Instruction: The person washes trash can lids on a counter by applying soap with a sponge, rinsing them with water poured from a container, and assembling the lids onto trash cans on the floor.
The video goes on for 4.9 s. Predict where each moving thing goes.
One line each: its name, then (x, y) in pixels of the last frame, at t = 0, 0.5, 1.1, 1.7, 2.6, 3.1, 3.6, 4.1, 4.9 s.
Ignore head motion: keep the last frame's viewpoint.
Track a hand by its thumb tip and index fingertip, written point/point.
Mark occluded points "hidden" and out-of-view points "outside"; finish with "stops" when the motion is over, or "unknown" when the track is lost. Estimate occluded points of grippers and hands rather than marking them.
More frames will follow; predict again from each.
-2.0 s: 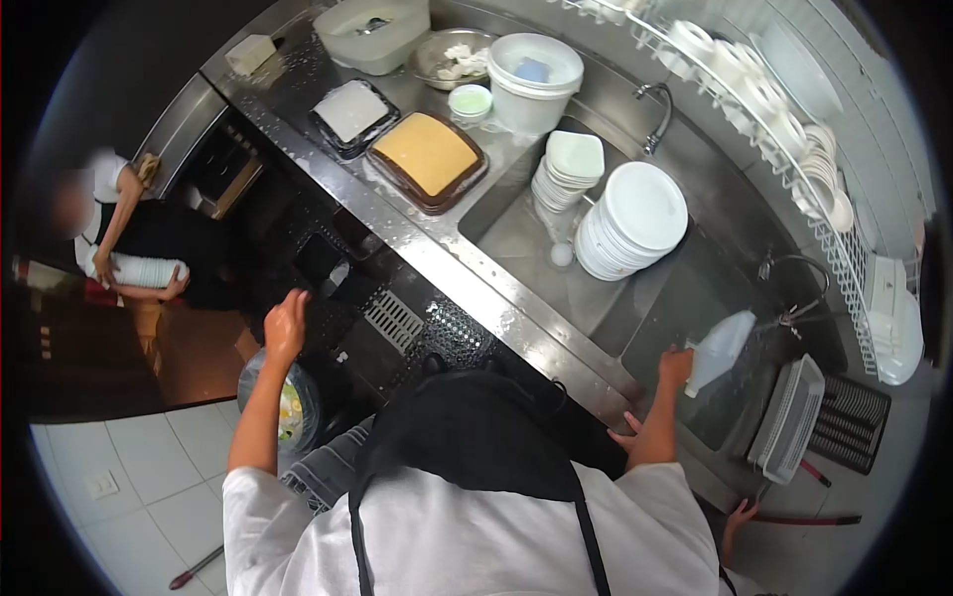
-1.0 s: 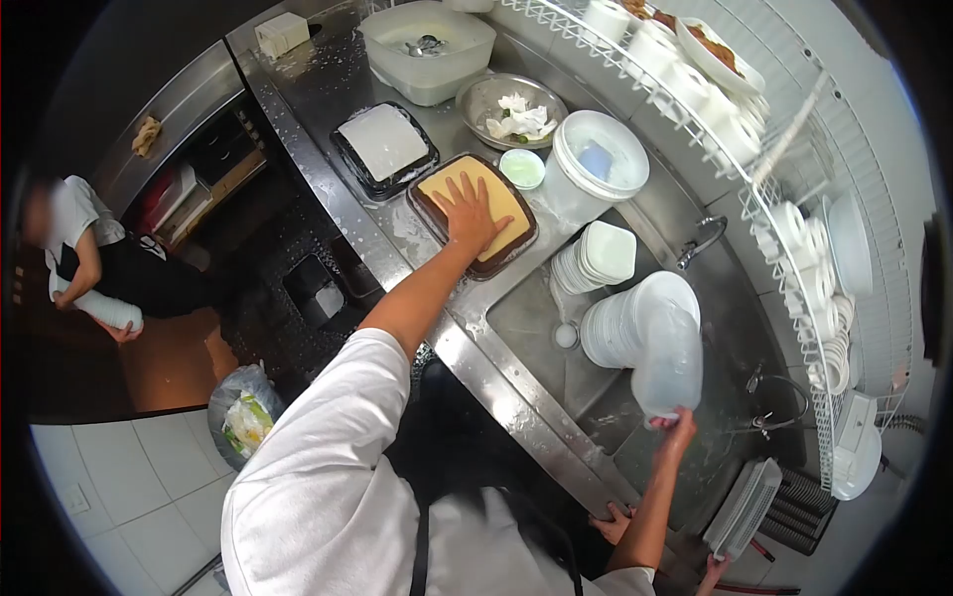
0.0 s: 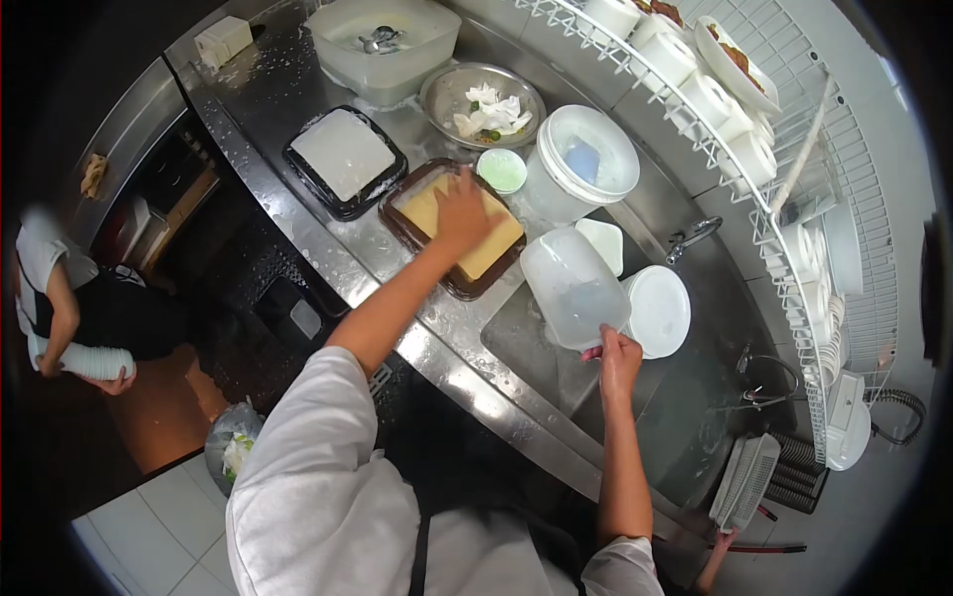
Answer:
brown trash can lid with yellow flap: (456, 228) (442, 217) (460, 231) (445, 231) (391, 255) (384, 235) (361, 238) (376, 226) (224, 123)
translucent plastic jug scoop: (575, 289) (545, 287) (575, 342) (704, 418) (682, 428) (576, 331) (478, 298) (544, 344) (602, 369)
left hand: (500, 211)/(481, 185) (508, 231)/(519, 206) (506, 283)/(499, 272) (429, 306)/(435, 287) (444, 266)/(436, 227) (443, 246)/(437, 226) (416, 244)/(406, 225) (379, 282)/(366, 270) (220, 157)/(212, 154)
right hand: (604, 329)/(591, 350) (585, 308)/(572, 333) (573, 364)/(594, 372) (677, 427)/(684, 428) (692, 455)/(680, 458) (616, 370)/(605, 373) (517, 313)/(513, 336) (574, 381)/(564, 389) (622, 413)/(605, 423)

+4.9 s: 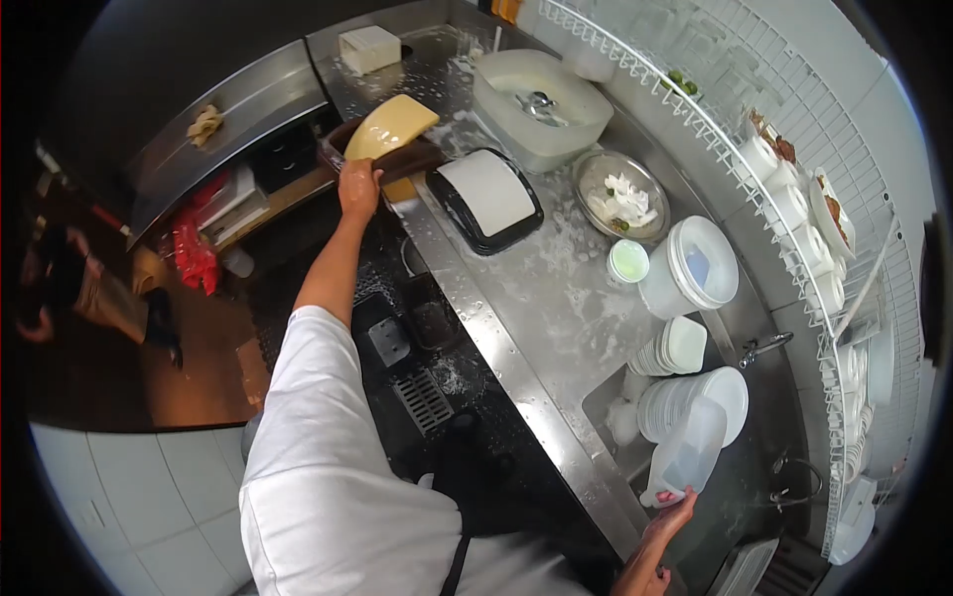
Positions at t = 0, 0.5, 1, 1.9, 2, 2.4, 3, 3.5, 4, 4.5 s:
black trash can lid with white flap: (485, 198) (491, 199) (538, 246) (535, 240) (534, 242) (527, 239) (543, 245) (521, 250) (500, 258) (493, 244)
translucent plastic jug scoop: (686, 450) (680, 456) (628, 396) (619, 373) (622, 375) (616, 312) (705, 533) (692, 490) (722, 449) (590, 304)
left hand: (380, 170)/(372, 165) (452, 193)/(457, 178) (547, 295)/(562, 259) (602, 265)/(596, 252) (609, 266)/(603, 242) (593, 270)/(601, 259) (526, 298)/(517, 270) (515, 312)/(504, 300) (537, 299)/(543, 259) (534, 283)/(535, 250)
right hand: (694, 487)/(679, 494) (691, 481)/(677, 482) (658, 437)/(645, 446) (650, 404)/(632, 419) (651, 402)/(635, 422) (629, 321)/(642, 353) (690, 514)/(682, 528) (713, 508)/(701, 507) (733, 497)/(723, 502) (629, 353)/(621, 370)

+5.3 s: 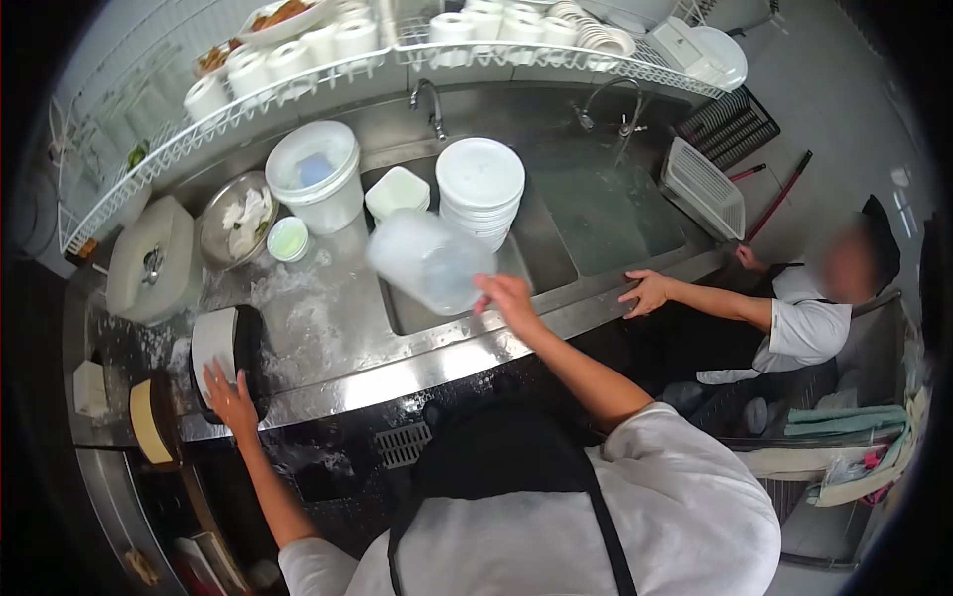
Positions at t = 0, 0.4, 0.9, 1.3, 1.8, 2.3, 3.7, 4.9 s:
translucent plastic jug scoop: (430, 261) (592, 228) (598, 179) stops
left hand: (240, 373)/(217, 360) (316, 498)/(307, 496) outside (401, 536)/(410, 538) (388, 475)/(390, 479) (384, 497)/(385, 496) (418, 526)/(415, 528) (369, 590)/(368, 587)
right hand: (481, 278)/(477, 295) (601, 230)/(595, 241) (503, 274)/(500, 268) (474, 399)/(472, 396) (707, 392)/(699, 388) (661, 323)/(644, 330) (624, 287)/(613, 299) (349, 451)/(352, 449)

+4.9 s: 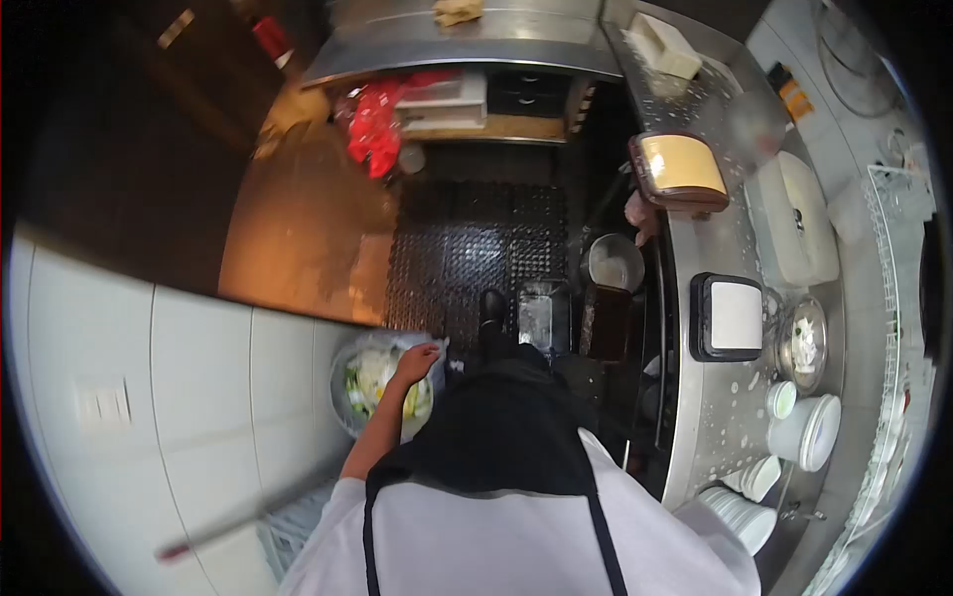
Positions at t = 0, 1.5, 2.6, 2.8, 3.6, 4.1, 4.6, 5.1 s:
black trash can: (542, 317) (542, 317) (542, 317) (542, 317) (543, 320) (541, 273) (527, 258) (533, 266)
left hand: (439, 355)/(437, 349) (491, 125)/(493, 128) (511, 165)/(510, 169) (499, 150)/(498, 155) (470, 129)/(469, 133) (507, 103)/(519, 105) (549, 75)/(570, 67) (550, 74)/(569, 66)
right hand: (609, 405)/(606, 405) (385, 306)/(395, 306) (520, 312)/(509, 314) (530, 304)/(528, 310) (538, 274)/(541, 283) (539, 274)/(544, 280) (535, 288)/(523, 297) (545, 301)/(529, 306)

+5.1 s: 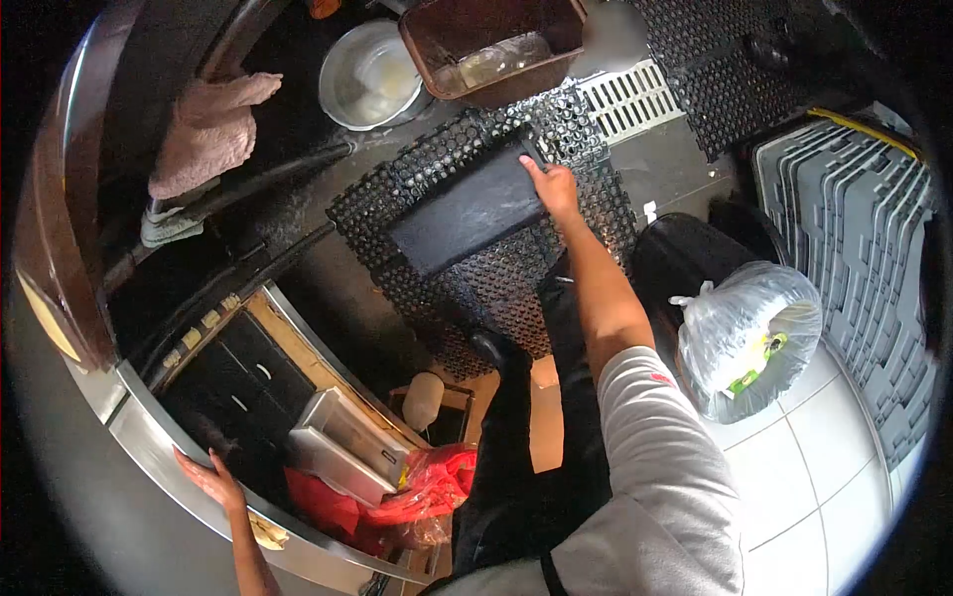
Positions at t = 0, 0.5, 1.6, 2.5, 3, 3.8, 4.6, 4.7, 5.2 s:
black trash can: (469, 207) (476, 189) (482, 229) (389, 263) stops
brown trash can: (493, 45) (493, 45) (493, 45) (497, 34) (542, 118) (524, 229) (514, 261) (515, 259) (503, 177)
right hand: (523, 161)/(543, 179) (521, 137)/(530, 148) (538, 145)/(550, 146) (403, 86)/(422, 67) (533, 203)/(531, 192) (556, 177)/(562, 175) (586, 197)/(569, 194) (590, 197)/(571, 192) (518, 257)/(511, 245)

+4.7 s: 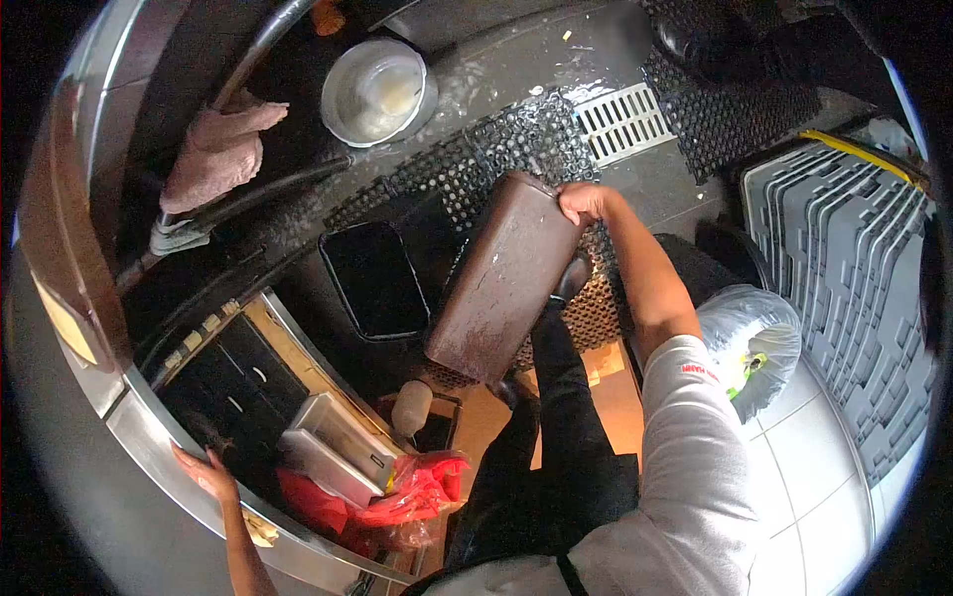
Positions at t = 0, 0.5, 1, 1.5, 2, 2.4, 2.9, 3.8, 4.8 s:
brown trash can lid with yellow flap: (74, 276) (74, 276) (74, 276) (59, 256) (66, 263) (106, 425) (356, 439) (450, 279) (471, 278)
brown trash can: (502, 277) (492, 202) (428, 289) (429, 315) (429, 315) (429, 315) (429, 315) hidden hidden
left hand: (205, 451)/(171, 442) (205, 455)/(168, 445) (199, 463)/(162, 457) (95, 397)/(110, 332) (88, 368)/(84, 337) (128, 483)/(116, 455) (308, 511)/(320, 515) (439, 327)/(443, 321) (456, 330)/(450, 322)
right hand: (574, 222)/(558, 216) (503, 279)/(497, 267) (442, 390)/(436, 375) (630, 544)/(623, 533) (621, 580)/(611, 572) (712, 540)/(708, 519) (301, 372)/(346, 369) (394, 234)/(403, 195) (433, 232)/(443, 194)

